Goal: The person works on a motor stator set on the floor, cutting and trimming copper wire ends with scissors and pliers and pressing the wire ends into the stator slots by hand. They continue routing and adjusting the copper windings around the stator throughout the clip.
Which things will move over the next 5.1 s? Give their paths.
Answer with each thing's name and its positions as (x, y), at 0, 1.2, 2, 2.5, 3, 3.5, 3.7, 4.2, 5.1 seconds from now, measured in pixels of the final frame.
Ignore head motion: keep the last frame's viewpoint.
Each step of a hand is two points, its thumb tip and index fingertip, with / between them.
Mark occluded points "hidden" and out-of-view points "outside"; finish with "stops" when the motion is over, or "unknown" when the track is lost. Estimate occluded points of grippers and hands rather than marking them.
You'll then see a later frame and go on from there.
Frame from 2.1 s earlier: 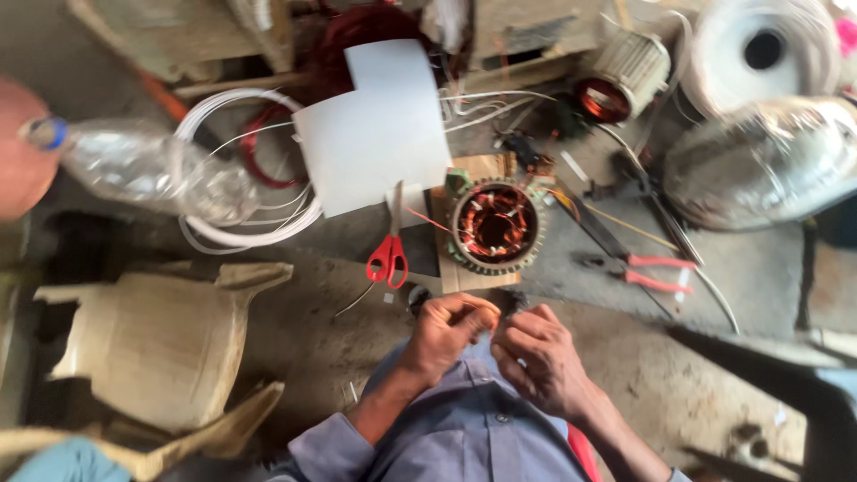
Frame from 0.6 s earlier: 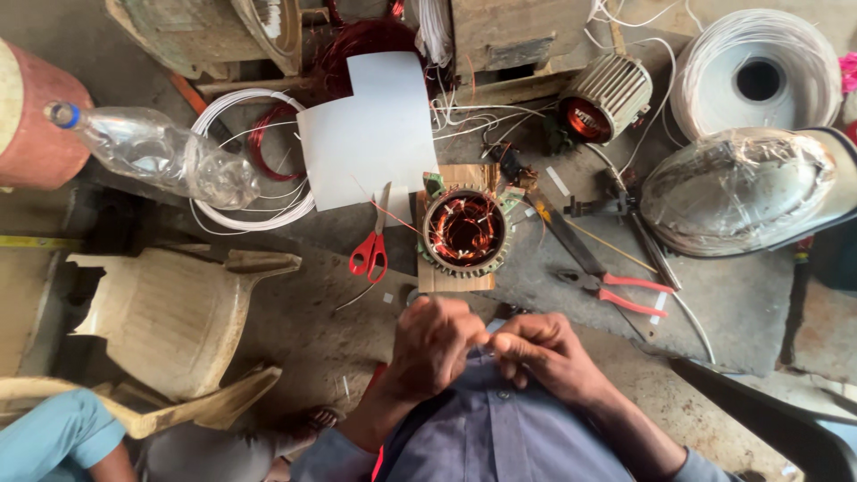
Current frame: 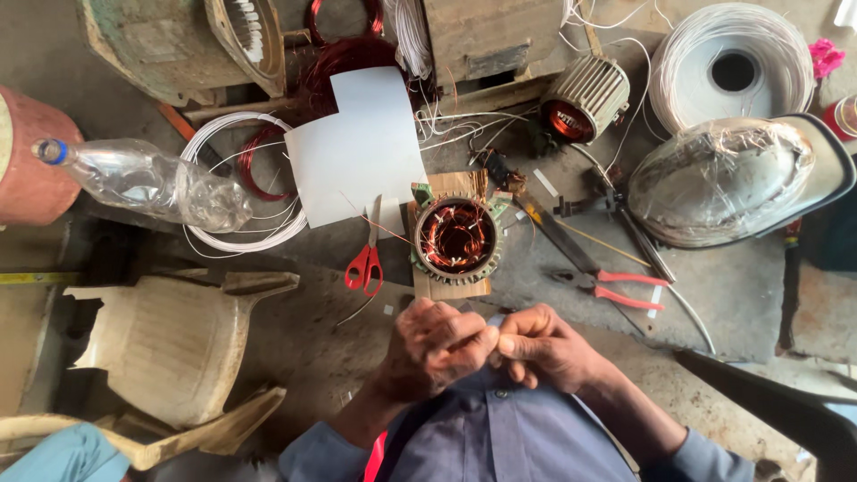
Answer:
red-handled scissors: (368, 253) (368, 253) (368, 253) (366, 257) (413, 350) (584, 410) (570, 397) (552, 351) (532, 314)
left hand: (478, 345)/(487, 334) (527, 341)/(523, 333) (423, 346)/(418, 344) (391, 281)/(347, 246) (430, 388)/(411, 347) (465, 282)/(463, 286) (479, 275)/(477, 277) (491, 283)/(493, 275) (505, 300)/(503, 290)
right hand: (498, 340)/(497, 355) (547, 342)/(546, 335) (597, 250)/(598, 233) (566, 339)/(564, 326) (427, 359)/(419, 340) (620, 389)/(607, 378) (600, 383)/(587, 372) (573, 328)/(568, 314) (506, 308)/(527, 316)

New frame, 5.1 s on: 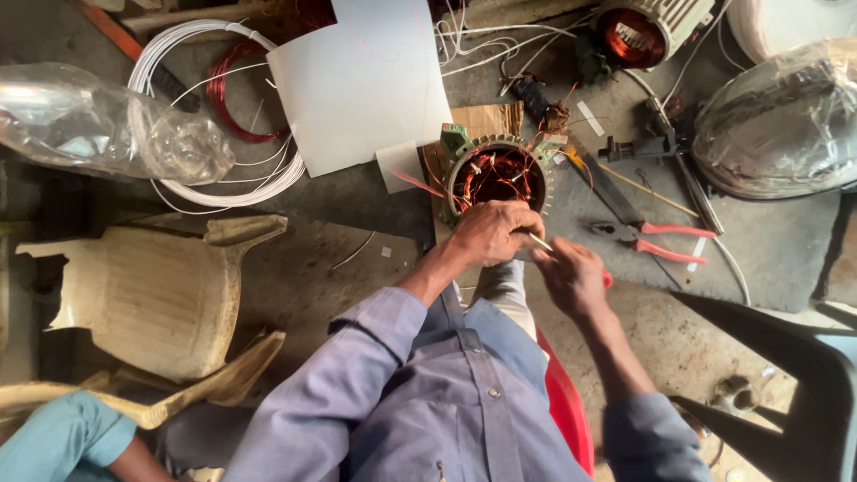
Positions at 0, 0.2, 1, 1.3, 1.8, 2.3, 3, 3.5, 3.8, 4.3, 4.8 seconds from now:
red-handled scissors: (578, 266) (600, 256) (630, 177) (574, 329) (526, 306) (605, 240) (549, 300) (536, 312) (558, 279) (520, 298) (619, 251)
left hand: (539, 248)/(536, 237) (532, 241)/(539, 235) (532, 236)/(544, 222) (529, 241)/(533, 238) (526, 244)/(529, 238) (525, 243)/(527, 237) (520, 245)/(526, 237) (526, 233)/(526, 230) (528, 237)/(529, 230) stops
right hand: (537, 255)/(560, 264) (542, 266)/(573, 258) (547, 248)/(572, 228) (575, 258)/(571, 280) (581, 247)/(548, 258) (530, 258)/(553, 253) (537, 248)/(541, 246) (533, 247)/(536, 252) (542, 231)/(550, 243) (532, 235)/(522, 250) (535, 260)/(564, 256)

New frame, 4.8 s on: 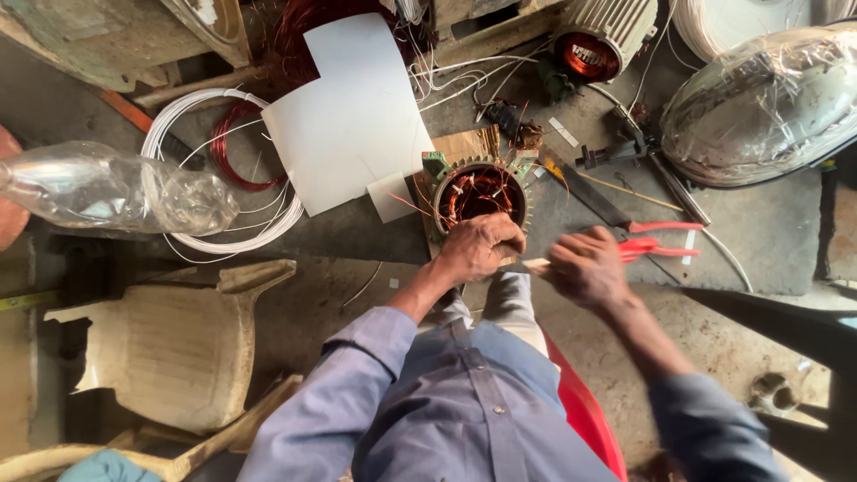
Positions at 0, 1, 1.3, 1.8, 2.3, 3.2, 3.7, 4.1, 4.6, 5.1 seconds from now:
red-handled scissors: (609, 253) (529, 311) (581, 249) (575, 275) (570, 302) (618, 257) (636, 206) (621, 305) (558, 351) (539, 341)
right hand: (529, 271)/(556, 264) (522, 252)/(515, 270) (512, 271)/(536, 258) (535, 260)/(541, 252) (539, 253)/(545, 259) (532, 272)/(558, 264) (545, 273)/(573, 248) (559, 287)/(552, 267) (540, 298)/(543, 270) (547, 278)/(545, 262)

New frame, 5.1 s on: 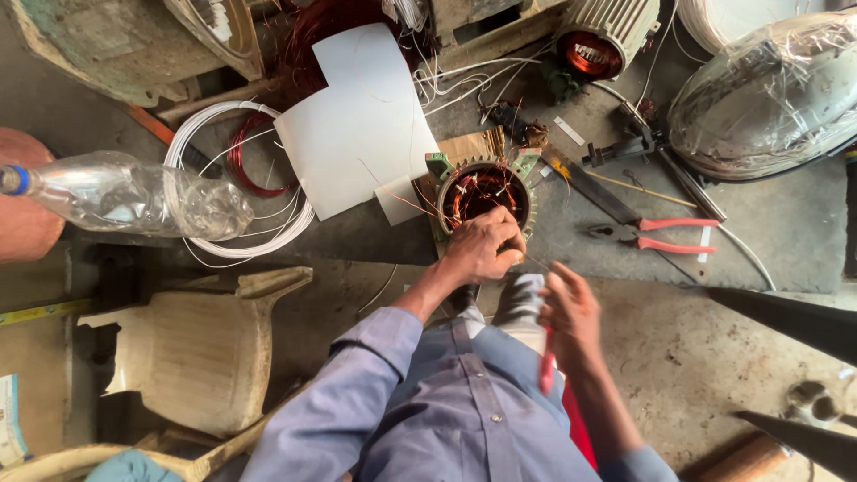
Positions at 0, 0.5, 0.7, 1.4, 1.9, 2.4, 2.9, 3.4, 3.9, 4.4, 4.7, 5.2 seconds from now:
red-handled scissors: (549, 341) (566, 294) (626, 271) (630, 259) (579, 310) (586, 317) (608, 310) (629, 302) (541, 341) (535, 346) (520, 332) (523, 327)
right hand: (556, 278)/(554, 262) (523, 267)/(534, 257) (546, 281)/(562, 263) (551, 277)/(568, 269) (521, 297)/(522, 264) (557, 265)/(571, 243) (560, 249)/(566, 267) (569, 274)/(568, 265) (534, 273)/(535, 249) (559, 276)/(557, 260) (535, 268)/(532, 253) (529, 249)/(519, 257)

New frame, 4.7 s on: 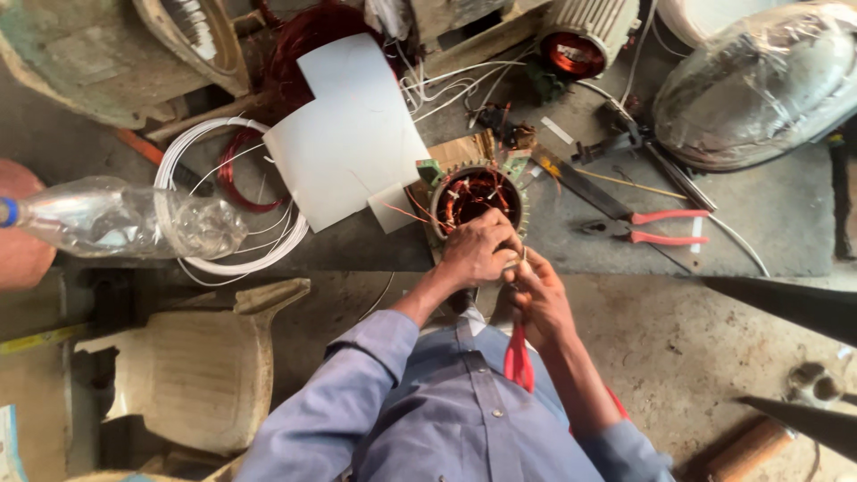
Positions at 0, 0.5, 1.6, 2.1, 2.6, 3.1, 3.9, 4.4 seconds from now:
red-handled scissors: (518, 332) (521, 327) (564, 344) (552, 332) (542, 353) (547, 342) (617, 248) (616, 317)
left hand: (515, 254)/(514, 250) (514, 253)/(510, 246) (512, 252)/(515, 248) (513, 251)/(516, 245) (515, 252)/(517, 247) (515, 253)/(516, 249) (512, 250)/(515, 243) (457, 242)/(456, 234)
right hand: (530, 268)/(526, 252) (523, 249)/(513, 258) (532, 288)/(531, 255) (522, 275)/(531, 236) (546, 290)/(548, 263) (555, 266)/(545, 258) (531, 261)/(541, 241) (648, 242)/(623, 246)

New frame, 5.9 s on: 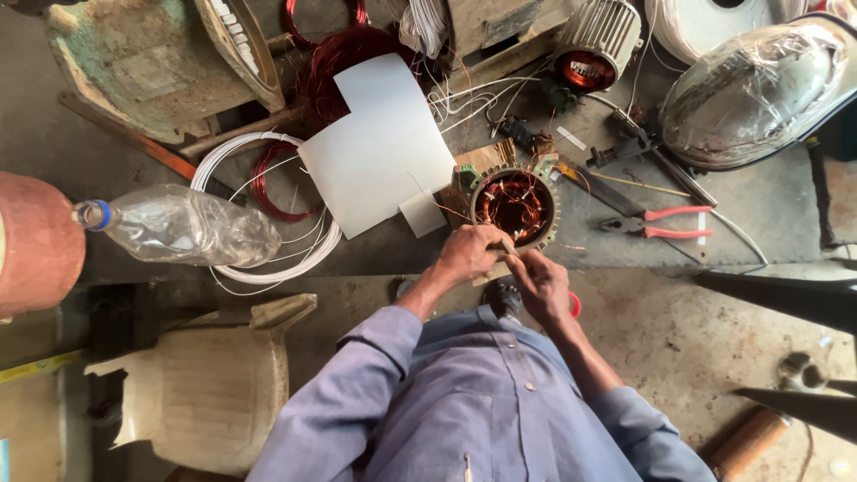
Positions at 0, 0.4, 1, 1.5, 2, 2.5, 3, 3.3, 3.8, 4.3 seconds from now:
red-handled scissors: (549, 284) (546, 277) (600, 244) (602, 238) (468, 337) (516, 314) (587, 287) (591, 261) (525, 343) (496, 349)
left hand: (511, 255)/(513, 245) (511, 257)/(515, 250) (518, 267)/(538, 249) (508, 268)/(518, 261) (497, 268)/(498, 263) (500, 267)/(501, 260) (505, 263)/(508, 258) (503, 261)/(511, 257) (500, 264)/(502, 262) (489, 262)/(493, 261)
right hand: (508, 258)/(516, 264) (506, 266)/(521, 266) (526, 265)/(534, 242) (522, 285)/(533, 263) (501, 285)/(484, 294) (494, 287)/(500, 292) (506, 281)/(532, 280) (506, 278)/(533, 266) (498, 301)/(514, 268) (489, 294)/(501, 267)

